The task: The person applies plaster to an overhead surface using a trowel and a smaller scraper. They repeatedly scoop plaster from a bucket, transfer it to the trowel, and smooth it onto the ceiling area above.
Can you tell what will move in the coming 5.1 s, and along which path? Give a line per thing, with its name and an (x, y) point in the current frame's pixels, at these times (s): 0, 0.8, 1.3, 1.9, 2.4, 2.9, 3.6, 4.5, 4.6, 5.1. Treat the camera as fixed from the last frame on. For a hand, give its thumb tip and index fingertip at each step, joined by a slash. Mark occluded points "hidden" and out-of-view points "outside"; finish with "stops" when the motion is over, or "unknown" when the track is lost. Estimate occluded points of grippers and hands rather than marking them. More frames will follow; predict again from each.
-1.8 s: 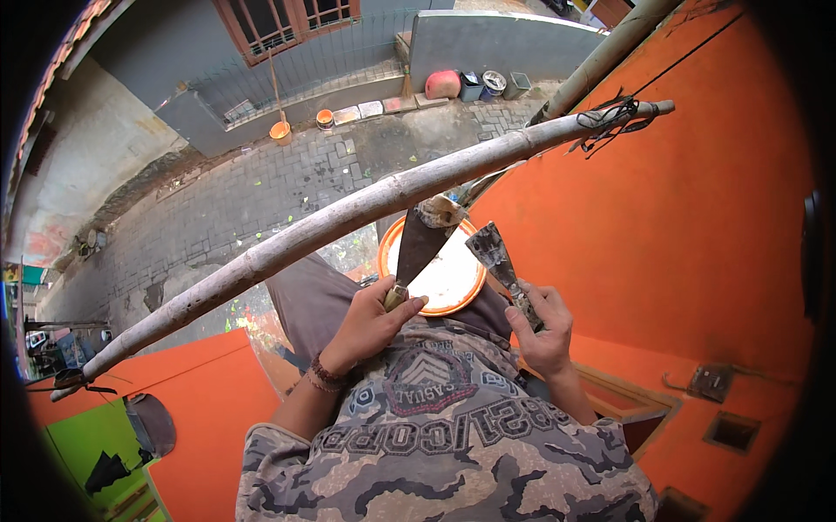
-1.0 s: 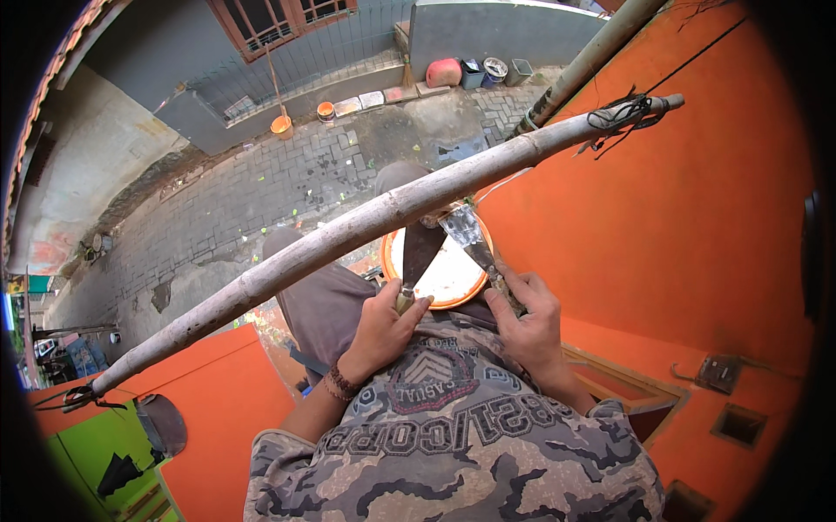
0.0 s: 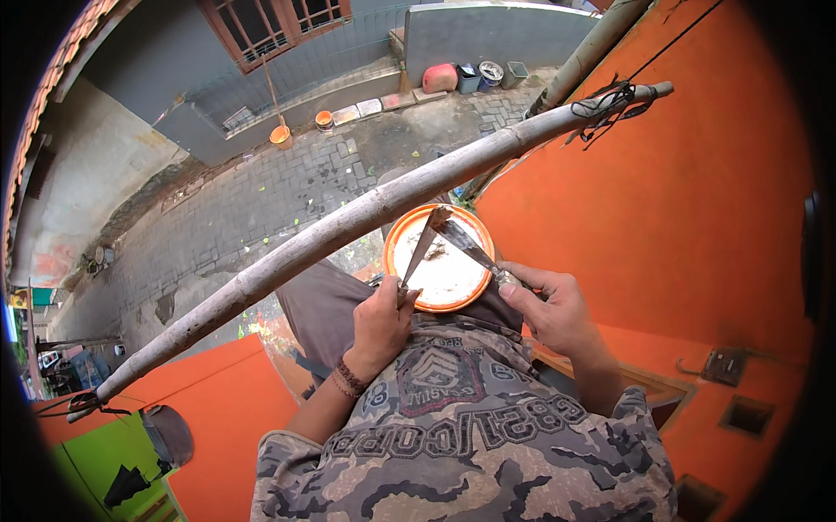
wide triangular trowel: (422, 248) (421, 257) (416, 266) (425, 270) (430, 308) (431, 330) (411, 292) (406, 299) (405, 296) (383, 264)
small narrow scraper: (473, 251) (478, 260) (471, 275) (513, 269) (503, 265) (489, 300) (510, 266) (473, 302) (473, 301) (469, 240)
left hand: (418, 291)/(401, 287) (414, 292)/(397, 290) (407, 300)/(392, 300) (411, 311)/(393, 308) (405, 358)/(409, 340) (408, 375)/(411, 361) (400, 351)/(403, 337) (401, 357)/(408, 343) (400, 357)/(406, 344) (387, 314)/(377, 316)
right hand: (503, 288)/(499, 268) (526, 292)/(506, 279) (523, 305)/(502, 291) (568, 275)/(556, 264) (537, 248)/(523, 260) (497, 282)/(485, 291) (526, 261)/(514, 284) (490, 292)/(480, 306) (495, 292)/(485, 305) (488, 267)/(491, 257)

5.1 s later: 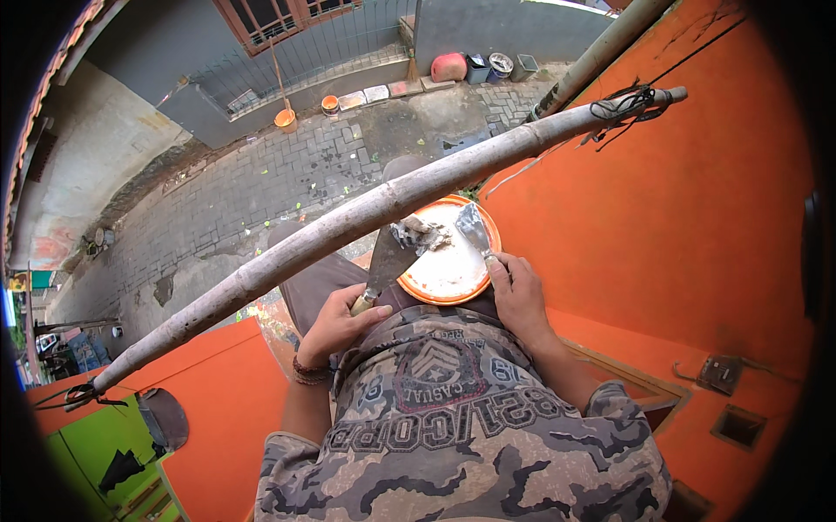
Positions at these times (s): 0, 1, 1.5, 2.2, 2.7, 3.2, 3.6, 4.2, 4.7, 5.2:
wide triangular trowel: (388, 258) (614, 143) hidden hidden hidden hidden hidden hidden hidden hidden
left hand: (390, 310)/(381, 311) (563, 235)/(540, 212) (361, 148)/(316, 136) (381, 217)/(334, 195) (376, 236)/(328, 204) (375, 242)/(329, 207) (375, 242)/(328, 207) (366, 235)/(324, 202) (363, 231)/(324, 202) (357, 228)/(318, 201)
right hand: (495, 265)/(498, 255) (560, 221)/(537, 191) unknown

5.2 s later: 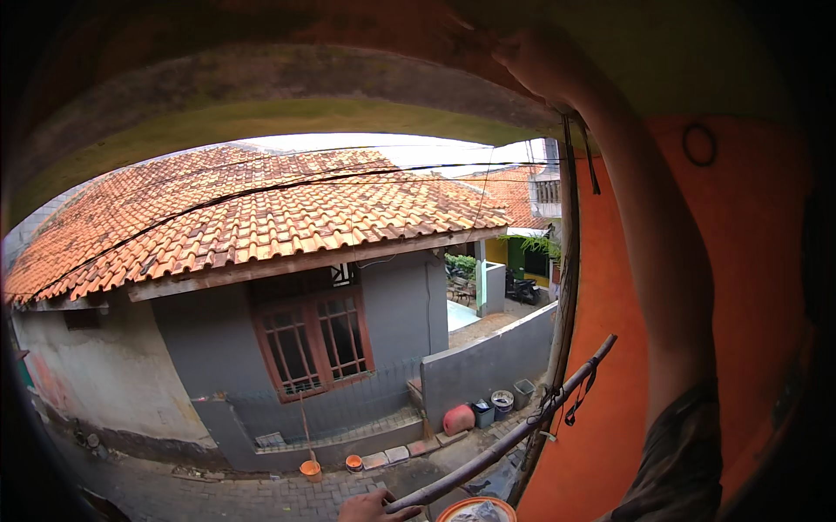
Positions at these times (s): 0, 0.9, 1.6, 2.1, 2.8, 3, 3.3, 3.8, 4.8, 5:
wide triangular trowel: (468, 37) hidden (469, 83) (479, 64) (493, 72) (498, 50) (488, 48) (478, 50) (483, 34) hidden
right hand: (486, 50)/(499, 60) (488, 41)/(503, 41) (475, 98)/(489, 104) (490, 89)/(494, 87) (509, 100)/(518, 109) (512, 75)/(519, 78) (505, 58)/(513, 64) (479, 59)/(490, 70) (497, 38)/(513, 43) (498, 43)/(517, 49)

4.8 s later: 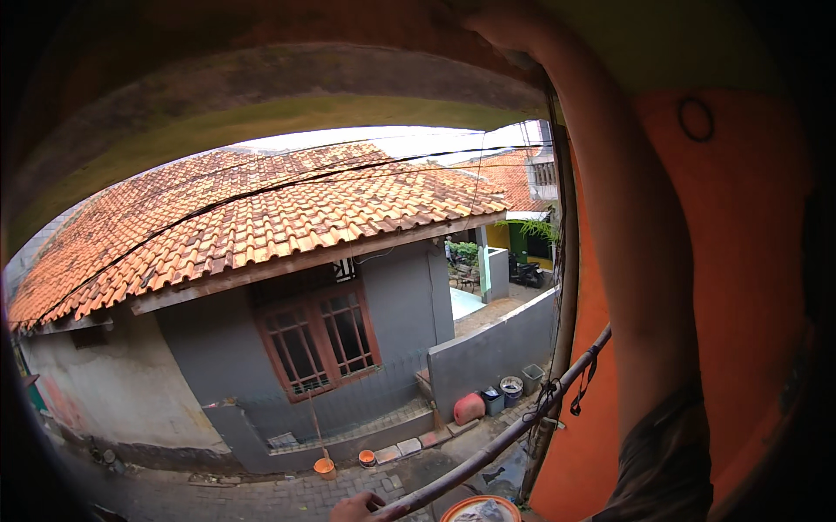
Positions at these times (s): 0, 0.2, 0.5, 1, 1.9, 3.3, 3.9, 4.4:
wide triangular trowel: (448, 13) hidden hidden hidden hidden (457, 400) (396, 477) (432, 480)
left hand: (401, 505)/(380, 504) (402, 503)/(381, 503) (402, 503)/(380, 501) (402, 502)/(381, 501) (402, 502)/(380, 501) (424, 509)/(414, 506) (403, 521)/(403, 512) outside/(426, 519)
right hand: (463, 15)/(482, 19) (466, 21)/(488, 26) (462, 27)/(485, 32) (470, 20)/(489, 26) (479, 40)/(496, 47) (496, 426)/(469, 423) (500, 503)/(505, 496) outside/(533, 514)

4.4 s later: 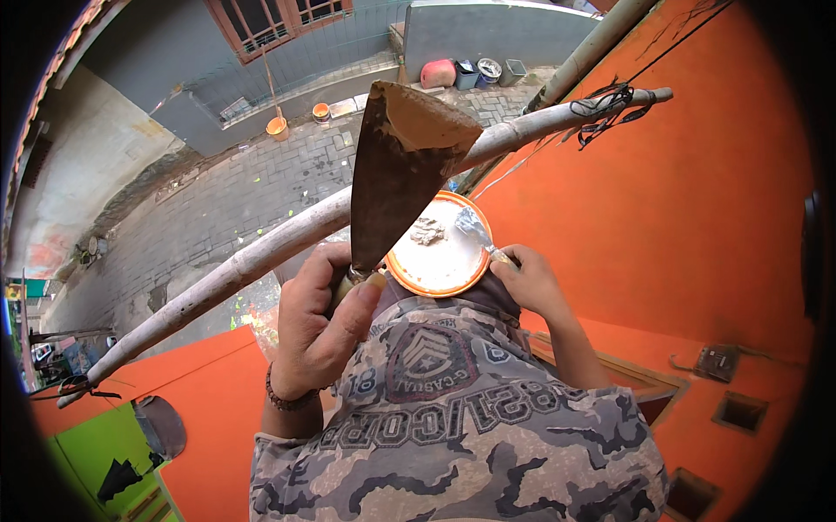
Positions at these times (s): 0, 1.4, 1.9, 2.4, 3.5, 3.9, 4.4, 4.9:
wide triangular trowel: (395, 176) (391, 189) (396, 200) (383, 200) (376, 216) (354, 216) (375, 232) (377, 208)
small narrow scraper: (479, 235) (508, 186) (487, 192) (456, 200) (488, 208) (465, 205) (461, 203) (479, 177)
left hand: (369, 283)/(371, 259) (377, 290)/(376, 236) (379, 297)/(380, 243) (372, 289)/(366, 240) (326, 289)/(328, 249) (349, 312)/(347, 262) (358, 318)/(357, 268) (363, 304)/(362, 255)
right hand: (495, 266)/(504, 254) (559, 259)/(557, 205) (536, 263)/(532, 208) (495, 267)/(490, 215) (555, 266)/(508, 237) (513, 269)/(506, 221) (518, 257)/(510, 212) (532, 246)/(519, 195)

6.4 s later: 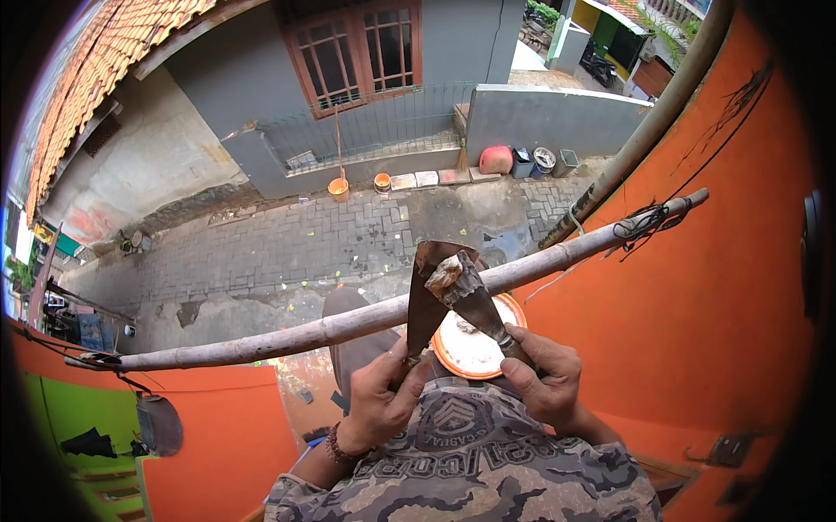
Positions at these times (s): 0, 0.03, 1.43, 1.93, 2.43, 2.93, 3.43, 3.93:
wide triangular trowel: (427, 298) (427, 298) (302, 164) (302, 180) (286, 187) (288, 182) (284, 186) (278, 187)
left hand: (426, 369)/(420, 327) (428, 369)/(421, 328) (312, 219)/(308, 212) (316, 219)/(320, 225) (302, 224)/(307, 228) (306, 224)/(310, 228) (301, 221)/(306, 224) (299, 226)/(304, 232)

